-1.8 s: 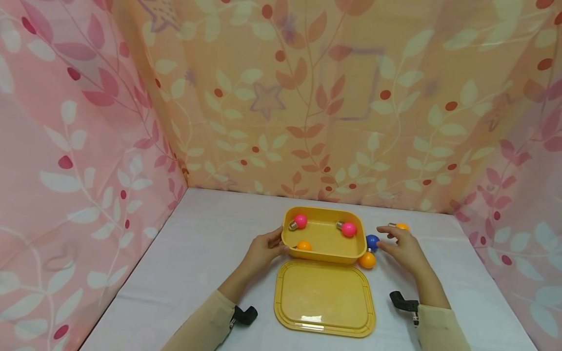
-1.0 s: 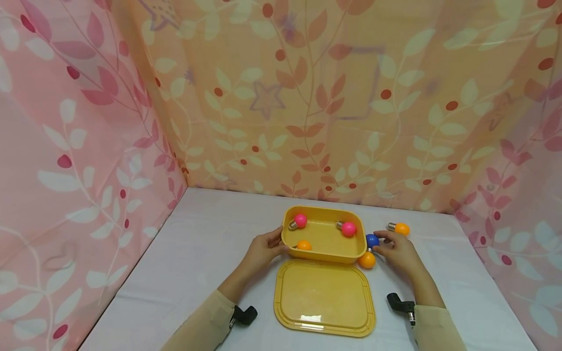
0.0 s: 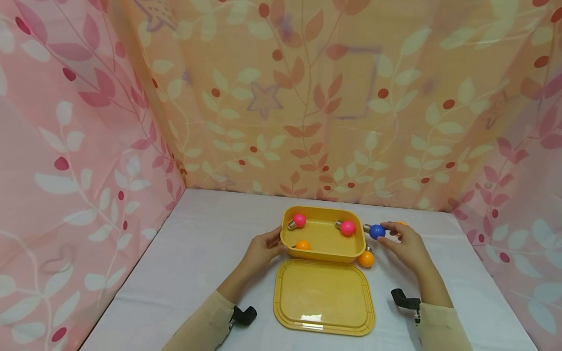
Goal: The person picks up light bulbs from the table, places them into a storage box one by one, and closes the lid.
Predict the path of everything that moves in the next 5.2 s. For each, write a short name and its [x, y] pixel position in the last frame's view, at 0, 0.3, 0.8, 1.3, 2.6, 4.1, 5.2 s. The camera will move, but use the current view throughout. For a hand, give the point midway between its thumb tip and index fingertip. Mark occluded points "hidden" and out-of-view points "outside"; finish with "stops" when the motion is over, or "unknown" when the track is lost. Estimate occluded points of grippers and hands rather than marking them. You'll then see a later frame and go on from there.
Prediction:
blue light bulb: [376, 231] [378, 229] [376, 227] [361, 226] [339, 235] [346, 251] [346, 251]
right hand: [379, 232] [382, 230] [380, 228] [364, 226] [339, 236] [367, 236] [377, 244]

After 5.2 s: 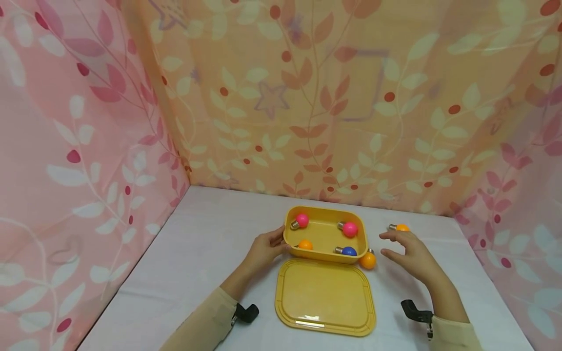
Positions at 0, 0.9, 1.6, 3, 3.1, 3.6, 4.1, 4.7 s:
orange light bulb: [368, 260] [368, 260] [368, 261] [368, 264] [368, 265] [373, 265] [387, 251] [361, 224]
right hand: [380, 245] [375, 254] [372, 259] [375, 265] [375, 265] [381, 264] [395, 251] [368, 223]

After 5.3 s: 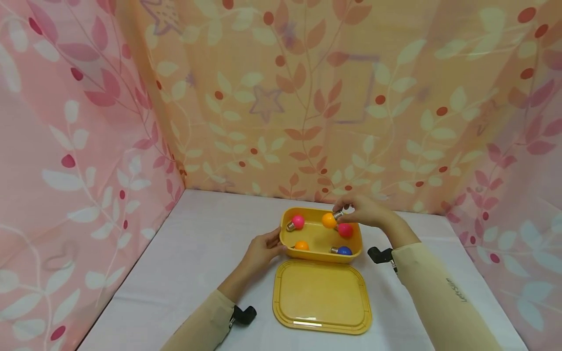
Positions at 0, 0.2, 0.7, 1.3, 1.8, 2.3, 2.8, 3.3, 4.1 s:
orange light bulb: [330, 220] [323, 222] [311, 227] [305, 234] [302, 235] [308, 231] stops
right hand: [335, 219] [328, 220] [315, 225] [308, 230] [306, 230] [313, 225] [320, 222] [324, 230] [336, 236]

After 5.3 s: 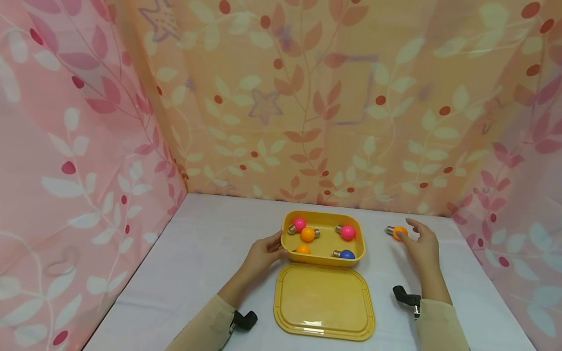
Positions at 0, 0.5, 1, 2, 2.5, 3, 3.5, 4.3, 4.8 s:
orange light bulb: [399, 233] [398, 234] [399, 234] [408, 224] [398, 220] [388, 217] [369, 212] [342, 213] [332, 217]
right hand: [404, 226] [401, 232] [402, 235] [413, 224] [402, 220] [391, 218] [371, 212] [341, 214] [332, 219]

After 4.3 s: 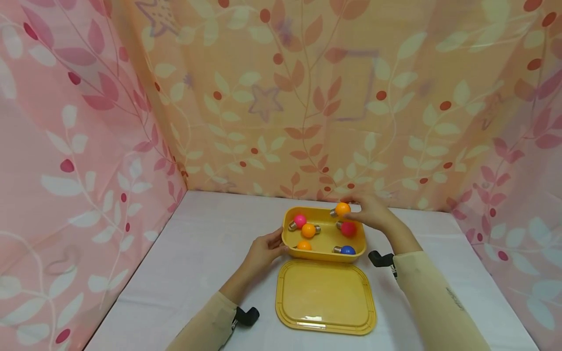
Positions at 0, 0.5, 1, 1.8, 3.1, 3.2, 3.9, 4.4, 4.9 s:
orange light bulb: [342, 210] [333, 214] [330, 222] [334, 232] stops
left hand: [286, 238] [285, 238] [285, 237] [285, 237] [285, 237] [285, 238] [283, 239] [281, 261] [281, 280]
right hand: [341, 211] [333, 216] [330, 223] [333, 229] [359, 242] [361, 246] [369, 267] [368, 275] [372, 285]

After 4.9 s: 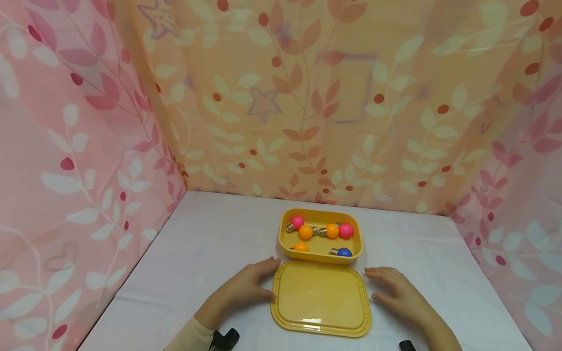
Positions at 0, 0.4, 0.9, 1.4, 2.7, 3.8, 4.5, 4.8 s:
yellow plastic box lid: [321, 298] [321, 298] [321, 299] [323, 294] [328, 272] [327, 264] stops
left hand: [277, 280] [275, 287] [276, 287] [275, 278] [277, 273] [276, 266] stops
right hand: [368, 287] [366, 294] [364, 297] [368, 297] [376, 287] [376, 277] stops

